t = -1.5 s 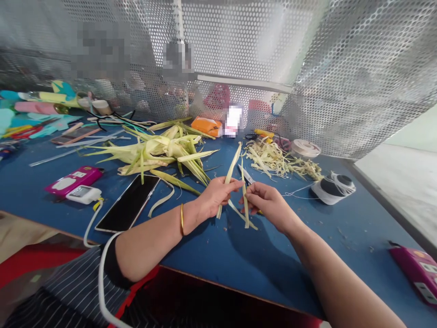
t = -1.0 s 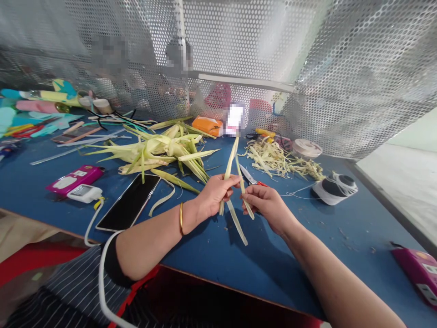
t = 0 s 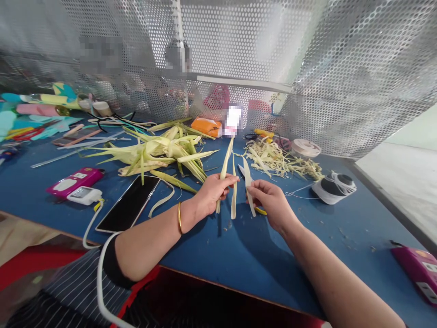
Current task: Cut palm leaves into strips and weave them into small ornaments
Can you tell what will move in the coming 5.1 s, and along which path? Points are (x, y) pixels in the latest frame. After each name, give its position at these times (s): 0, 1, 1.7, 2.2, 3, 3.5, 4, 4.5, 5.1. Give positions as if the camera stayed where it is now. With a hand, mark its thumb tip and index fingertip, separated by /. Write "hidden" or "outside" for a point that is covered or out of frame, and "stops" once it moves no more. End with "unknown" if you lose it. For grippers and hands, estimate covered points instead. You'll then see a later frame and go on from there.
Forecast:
bundle of pale leaf strips: (223, 173) (227, 175) (219, 170) (218, 168) (208, 162) (208, 163) (224, 174) stops
narrow pale leaf strip: (235, 188) (241, 189) (235, 183) (235, 182) (232, 177) (231, 177) (234, 169) (229, 172) (230, 175)
tapered pale leaf strip: (249, 185) (244, 190) (237, 185) (237, 183) (233, 177) (232, 177) (240, 171) (241, 178) (248, 172)
left hand: (239, 178)/(236, 182) (242, 181)/(240, 188) (238, 174)/(233, 182) (237, 172)/(231, 180) (228, 164)/(224, 169) (228, 162)/(226, 167) (247, 175)/(240, 184) (245, 178)/(240, 189) (244, 180)/(242, 187)
right hand: (245, 186)/(249, 192) (240, 190)/(244, 194) (237, 191)/(239, 204) (234, 196)/(238, 196) (243, 189)/(243, 203) (240, 189)/(243, 201) (245, 184)/(246, 196) (243, 186)/(243, 192) (246, 184)/(247, 189)

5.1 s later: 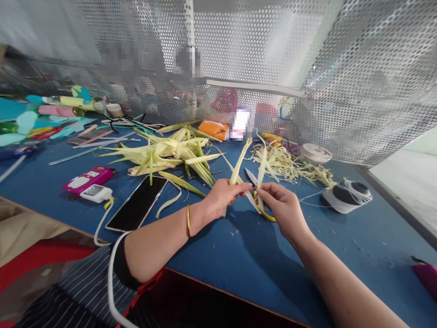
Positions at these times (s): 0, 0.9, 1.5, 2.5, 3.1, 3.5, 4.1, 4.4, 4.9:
bundle of pale leaf strips: (234, 177) (236, 177) (232, 176) (228, 176) (229, 176) (230, 175) (242, 187) stops
tapered pale leaf strip: (261, 177) (249, 190) hidden hidden hidden hidden hidden hidden hidden
left hand: (252, 184)/(251, 191) (255, 178)/(254, 188) (247, 169)/(250, 181) (240, 168)/(242, 184) (243, 170)/(244, 183) (243, 173)/(249, 183) (255, 185)/(261, 198) (258, 192)/(261, 202) (257, 194)/(260, 203)
right hand: (255, 188)/(256, 193) (244, 195)/(244, 207) (242, 201)/(245, 216) (307, 151)/(304, 152) (335, 134)/(337, 139) (313, 144)/(311, 149) (252, 184)/(257, 190) (257, 183)/(257, 186) (286, 170)/(285, 172)

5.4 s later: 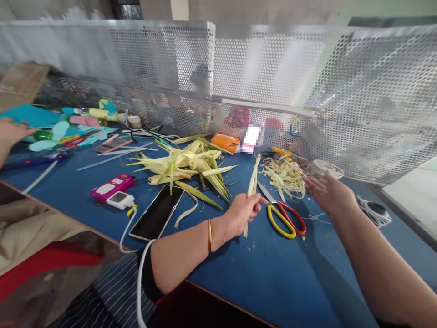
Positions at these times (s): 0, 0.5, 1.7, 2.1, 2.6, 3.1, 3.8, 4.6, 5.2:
bundle of pale leaf strips: (251, 192) (252, 178) (245, 176) (251, 177) (255, 177) (271, 188) (257, 178) (262, 199) (257, 196)
curved pale leaf strip: (188, 211) (188, 211) (188, 211) (188, 211) (188, 211) (187, 215) (272, 202) (291, 205) (285, 192)
pile of green husk leaves: (184, 163) (184, 163) (185, 165) (185, 166) (198, 164) stops
left hand: (261, 195)/(267, 205) (265, 183)/(267, 201) (252, 178)/(260, 193) (258, 183)/(266, 198) (260, 186)/(266, 201) (278, 197)/(281, 217) (263, 188)/(262, 196) (281, 214)/(271, 219) (275, 206)/(270, 212)
right hand: (311, 168)/(298, 175) (224, 177)/(218, 167) (210, 157)/(207, 157) (213, 174)/(209, 171) (231, 158)/(226, 152) (195, 206)/(191, 207) (272, 203)/(275, 212) (301, 199)/(305, 207) (326, 184)/(318, 199)

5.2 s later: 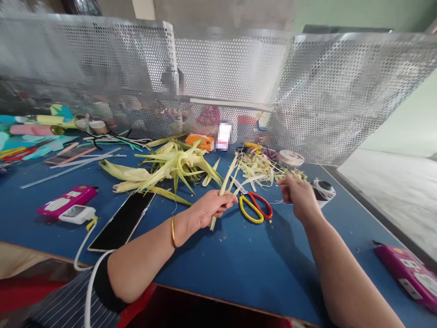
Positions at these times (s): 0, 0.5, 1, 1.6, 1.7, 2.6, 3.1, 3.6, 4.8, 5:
bundle of pale leaf strips: (223, 190) (229, 200) (226, 203) (216, 189) (214, 190) (229, 193) (243, 193) (244, 196) (233, 230) (234, 229)
curved pale leaf strip: (246, 183) (255, 190) (238, 207) (220, 187) (222, 187) (237, 192) hidden hidden hidden hidden
left hand: (239, 197)/(236, 204) (246, 205)/(244, 213) (238, 200)/(246, 207) (229, 177)/(229, 188) (224, 174)/(225, 184) (229, 179)/(238, 205) (246, 195)/(237, 213) (244, 199)/(234, 213) (253, 200)/(252, 204) (255, 201)/(254, 205)
right hand: (280, 172)/(278, 186) (258, 182)/(260, 189) (241, 197)/(243, 204) (231, 205)/(233, 209) (219, 225)/(228, 220) (241, 193)/(239, 192) (254, 188)/(253, 188) (254, 187)/(254, 188) (257, 189)/(254, 195) (252, 192)/(255, 201)

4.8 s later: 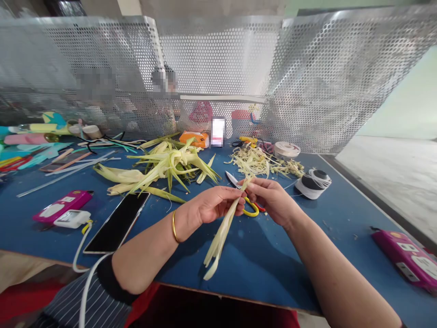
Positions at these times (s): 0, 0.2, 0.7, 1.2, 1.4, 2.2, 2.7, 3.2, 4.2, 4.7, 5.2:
bundle of pale leaf strips: (225, 225) (227, 224) (225, 216) (221, 216) (221, 217) (219, 221) (220, 220) (222, 221) (219, 225) (212, 215) (212, 211)
black and white thread spool: (313, 183) (313, 183) (313, 183) (313, 183) (313, 183) (313, 183) (313, 183) (313, 183) (296, 188) (300, 190) (303, 190)
left hand: (245, 194)/(244, 198) (247, 195)/(247, 199) (237, 186)/(239, 190) (237, 187)/(237, 191) (237, 188)/(238, 192) (238, 190)/(239, 194) (238, 191)/(241, 195) (238, 191)/(240, 195) (241, 200)/(242, 201) (232, 190)/(231, 190) (229, 185)/(229, 186)
right hand: (247, 183)/(245, 189) (242, 186)/(247, 194) (267, 179)/(264, 180) (270, 194)/(267, 193) (268, 193)/(269, 195) (291, 152)/(297, 156) (274, 146)/(278, 148) (277, 191)/(277, 197) (280, 189)/(297, 180) (303, 191)/(303, 177) (254, 203)/(251, 198)

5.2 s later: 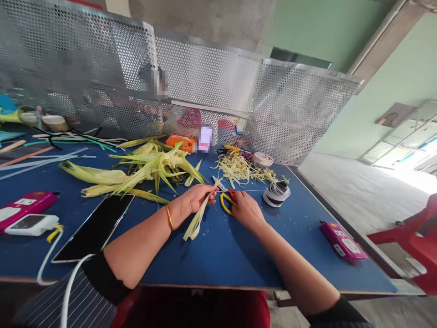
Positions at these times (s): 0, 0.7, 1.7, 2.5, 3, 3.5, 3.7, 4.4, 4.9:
bundle of pale leaf strips: (200, 213) (199, 212) (194, 205) (208, 217) (205, 214) (205, 215) (205, 213) (202, 208) (206, 199)
red and yellow scissors: (228, 195) (263, 228) (257, 220) (259, 230) stops
left hand: (217, 189)/(216, 190) (214, 188)/(215, 188) (211, 181)/(211, 183) (228, 196)/(228, 201) (222, 191)/(223, 194) (225, 188)/(226, 192) (230, 192)/(228, 197) (224, 205)/(226, 213) (224, 187)/(223, 195)
right hand: (238, 206)/(235, 201) (265, 229)/(257, 227) (259, 223)/(259, 214) (226, 190)/(225, 195) (226, 193)/(225, 198) (234, 187)/(234, 194) (235, 187)/(236, 195) (233, 194)/(230, 199) (230, 195)/(230, 201)

